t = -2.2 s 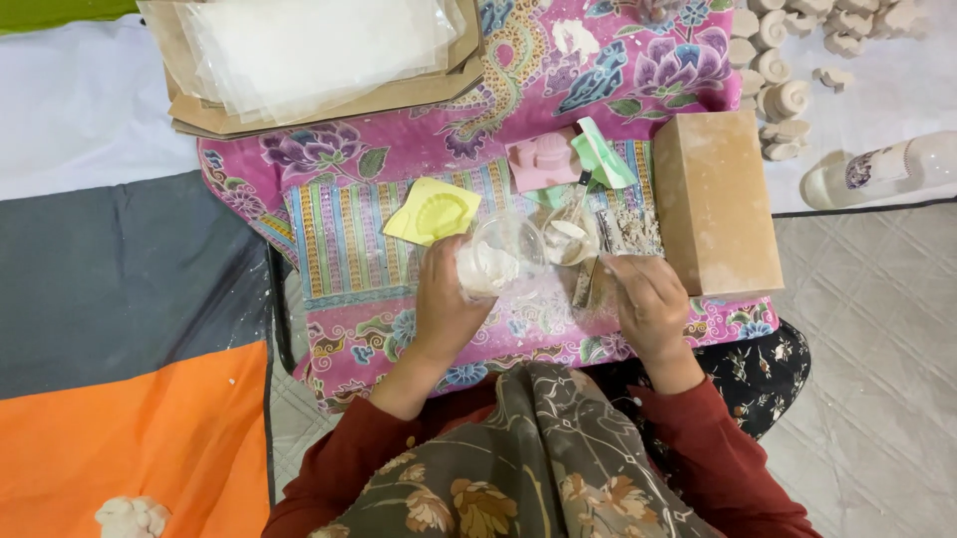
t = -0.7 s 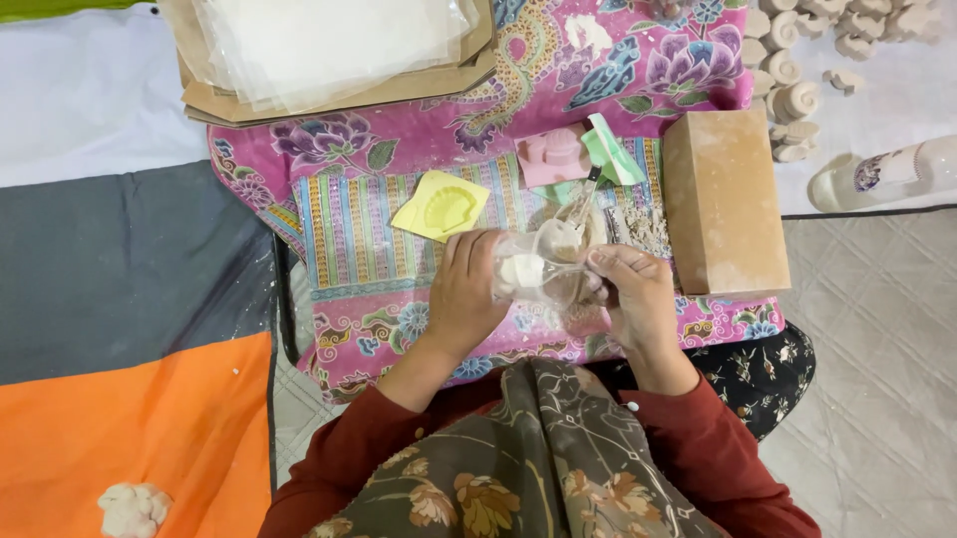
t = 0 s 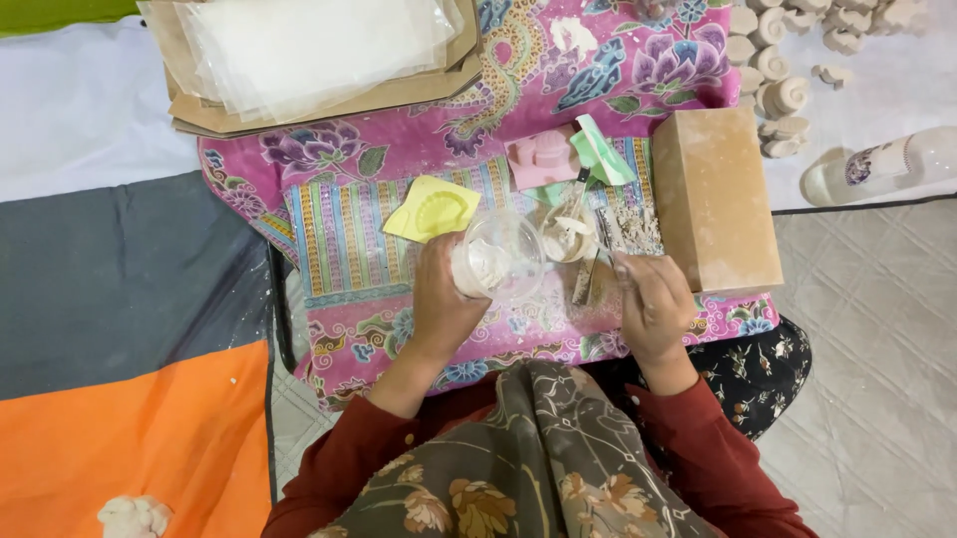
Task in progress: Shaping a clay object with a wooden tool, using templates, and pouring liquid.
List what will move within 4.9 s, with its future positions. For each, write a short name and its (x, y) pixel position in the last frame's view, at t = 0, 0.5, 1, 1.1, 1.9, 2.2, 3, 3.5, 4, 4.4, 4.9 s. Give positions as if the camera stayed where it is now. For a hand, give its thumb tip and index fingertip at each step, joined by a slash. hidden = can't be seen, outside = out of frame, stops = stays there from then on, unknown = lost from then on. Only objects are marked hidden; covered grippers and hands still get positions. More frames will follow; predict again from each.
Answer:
clear plastic cup of white powder: (495, 256) (515, 275) (557, 282) (599, 284) (774, 183) (783, 169) (777, 176) stops
clear plastic water bottle: (885, 166) (885, 166) (885, 166) (885, 166) (885, 166) (885, 166) (887, 160) (824, 192) (719, 245) (568, 321) (567, 321)
white bottle cap: hidden hidden outside outside outside outside outside (945, 157) (859, 211) (626, 356) (609, 328)
left hand: (479, 292)/(461, 243) (520, 292)/(491, 248) (566, 317)/(526, 255) (569, 339)/(537, 258) (474, 265)/(463, 249) (462, 276)/(455, 253) (472, 239)/(457, 229) (514, 247)/(503, 237) (693, 457)/(714, 300) (588, 376)/(516, 284) (571, 388)/(517, 279)
right hand: (621, 265)/(616, 264) (541, 291)/(527, 274) (572, 323)/(573, 324) (623, 319)/(627, 320) (783, 182)/(785, 186) (779, 181)/(777, 190) (943, 127)/outside unknown

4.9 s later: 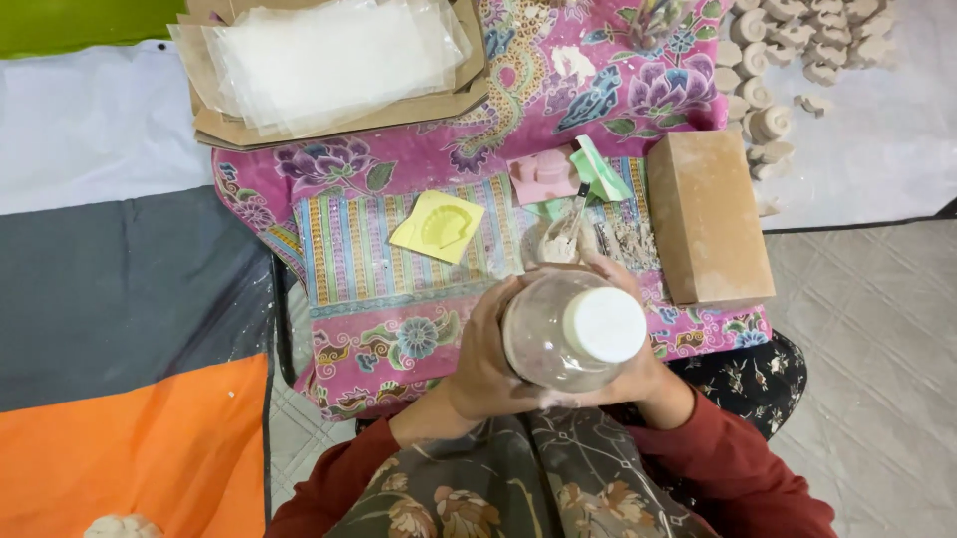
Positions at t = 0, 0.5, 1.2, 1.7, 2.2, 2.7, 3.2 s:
clear plastic water bottle: (565, 329) (625, 388) (664, 348) (660, 323) (647, 312) (640, 303) (635, 299)
white bottle cap: (607, 324) (635, 364) (675, 289) (557, 200) (444, 245) (429, 242) (424, 246)
left hand: (570, 394)/(517, 287) (596, 350)/(673, 349) (689, 341)/(679, 276) (597, 219)/(564, 195) (468, 256)/(455, 240) (457, 254)/(439, 238) (450, 254)/(433, 239)
right hand: (546, 410)/(586, 248) (632, 427)/(602, 282) (642, 389)/(680, 284) (637, 356)/(677, 262) (632, 349)/(654, 263) (629, 344)/(647, 258) (626, 340)/(645, 257)

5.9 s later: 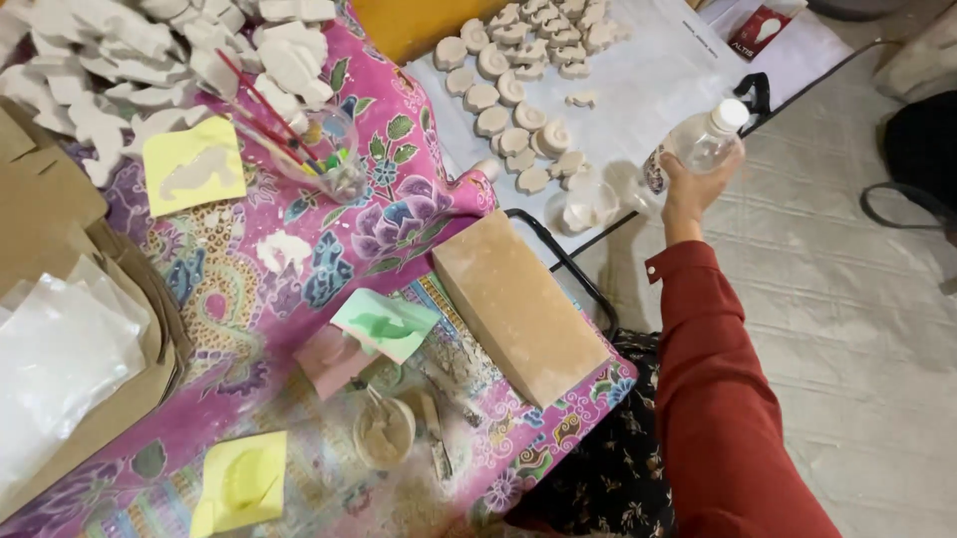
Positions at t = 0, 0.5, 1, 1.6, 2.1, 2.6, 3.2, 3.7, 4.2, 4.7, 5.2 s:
clear plastic water bottle: (692, 151) (648, 141) (626, 163) stops
white bottle cap: (731, 115) (681, 111) (667, 122) stops
metal stirring spoon with dark tip: (372, 403) (372, 403) (372, 403) (341, 408) (389, 423) (384, 437) (386, 419) (396, 434) (381, 426) (380, 465) (397, 427)
right hand: (665, 152)/(738, 136) (623, 151)/(703, 120) (699, 161)/(732, 155) (335, 432)/(328, 392) (378, 442)/(373, 433) (358, 467)/(358, 452) (362, 440)/(362, 432) (378, 460)/(378, 446) (361, 452)/(358, 442) (361, 503)/(348, 494) (387, 451)/(374, 443)

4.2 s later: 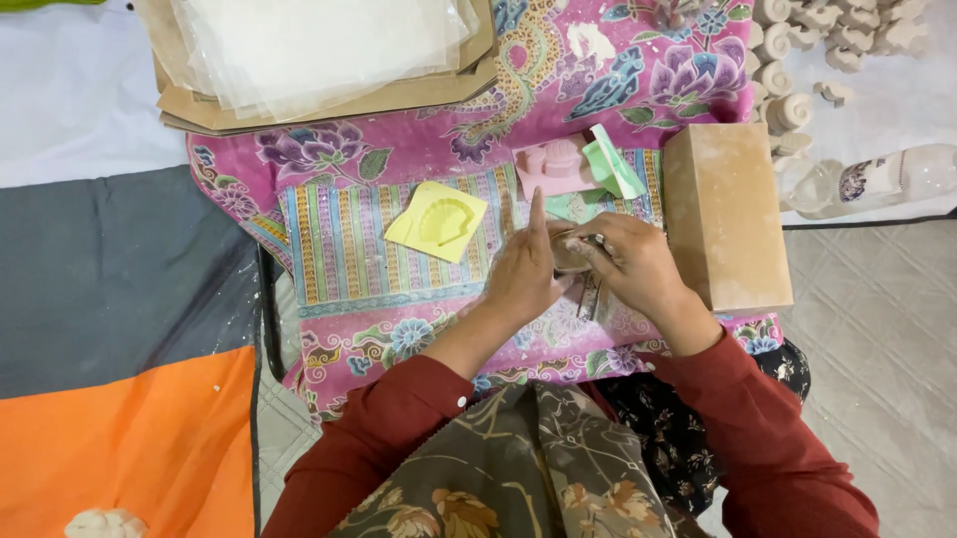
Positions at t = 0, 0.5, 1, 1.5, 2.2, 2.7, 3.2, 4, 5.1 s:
small mixing cup: (570, 250) (569, 250) (570, 249) (532, 243) (541, 243) stops
metal stirring spoon with dark tip: (586, 242) (593, 260) (603, 248) (549, 235) (564, 228) (556, 252) (555, 234) (568, 233) (565, 247)
left hand: (562, 277)/(536, 189) (567, 273)/(538, 190) (565, 272)/(539, 191) (543, 269)/(497, 192) stops
right hand: (575, 245)/(577, 237) (584, 269)/(576, 258) (603, 254)/(594, 243) (541, 242)/(541, 232) (560, 233)/(557, 225) (553, 255)/(552, 248) (551, 237)/(550, 229) (562, 238)/(562, 231) (555, 253)/(557, 242)

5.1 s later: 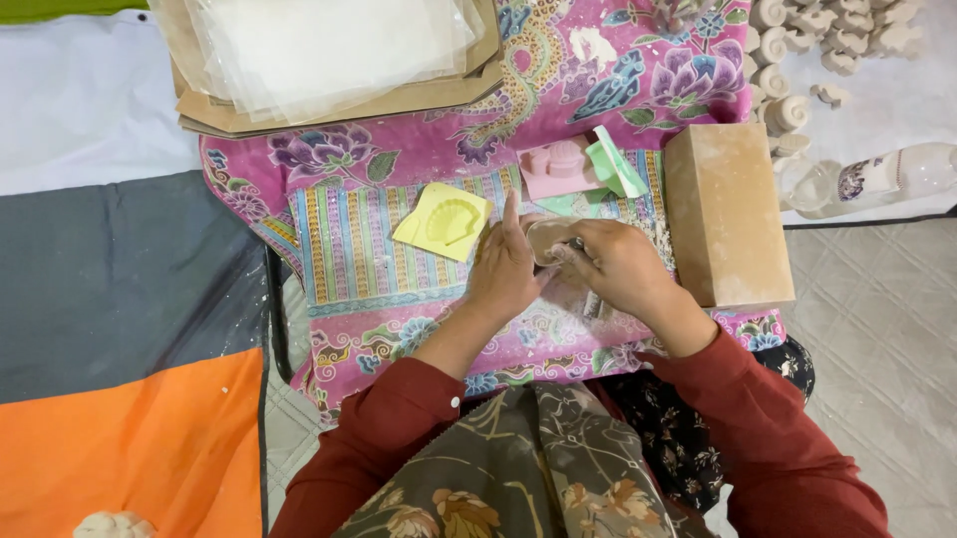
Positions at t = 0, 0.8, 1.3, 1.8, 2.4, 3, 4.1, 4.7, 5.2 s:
small mixing cup: (550, 244) (550, 242) (552, 240) (554, 241) (557, 239) (557, 240) (556, 241) (549, 245) (521, 271)
metal stirring spoon with dark tip: (570, 247) (565, 227) (571, 224) (580, 224) (586, 227) (579, 235) (587, 220) (594, 218) (539, 257)
left hand: (552, 271)/(511, 195) (553, 271)/(511, 194) (555, 270)/(511, 193) (554, 270)/(513, 193) (554, 271)/(514, 193) (554, 270)/(514, 192) (556, 268)/(517, 192) (566, 274)/(498, 186) (479, 244)/(521, 240)
right hand: (561, 251)/(562, 241) (560, 231)/(558, 220) (574, 226)/(573, 216) (574, 222)/(579, 221) (583, 228)/(587, 219) (583, 242)/(587, 229) (593, 256)/(600, 218) (594, 250)/(595, 246) (557, 281)/(553, 281)

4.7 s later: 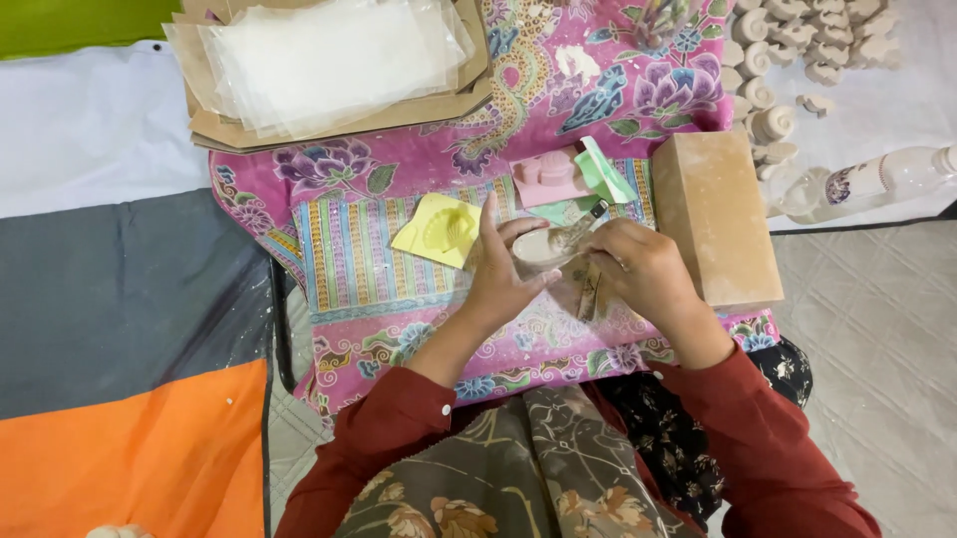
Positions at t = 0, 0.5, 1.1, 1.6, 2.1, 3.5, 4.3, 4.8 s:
small mixing cup: (541, 250) (516, 276) (495, 293) (485, 288) (484, 287) (479, 284) (472, 291) (461, 281)
metal stirring spoon with dark tip: (583, 223) (530, 259) (505, 274) (481, 283) (495, 283) (484, 271) (468, 299) (476, 276)
left hand: (559, 278)/(491, 194) (475, 251)/(515, 247) (453, 269)/(476, 262) (447, 271)/(469, 265) (447, 273)/(471, 266) (440, 268)/(468, 261) (441, 267)/(466, 265) (422, 265)/(450, 257)
right hand: (585, 254)/(586, 250) (549, 283)/(545, 282) (489, 271)/(494, 271) (466, 292)/(473, 284) (484, 288)/(486, 280) (468, 279)/(473, 268) (453, 311)/(453, 303) (476, 287)/(476, 276)

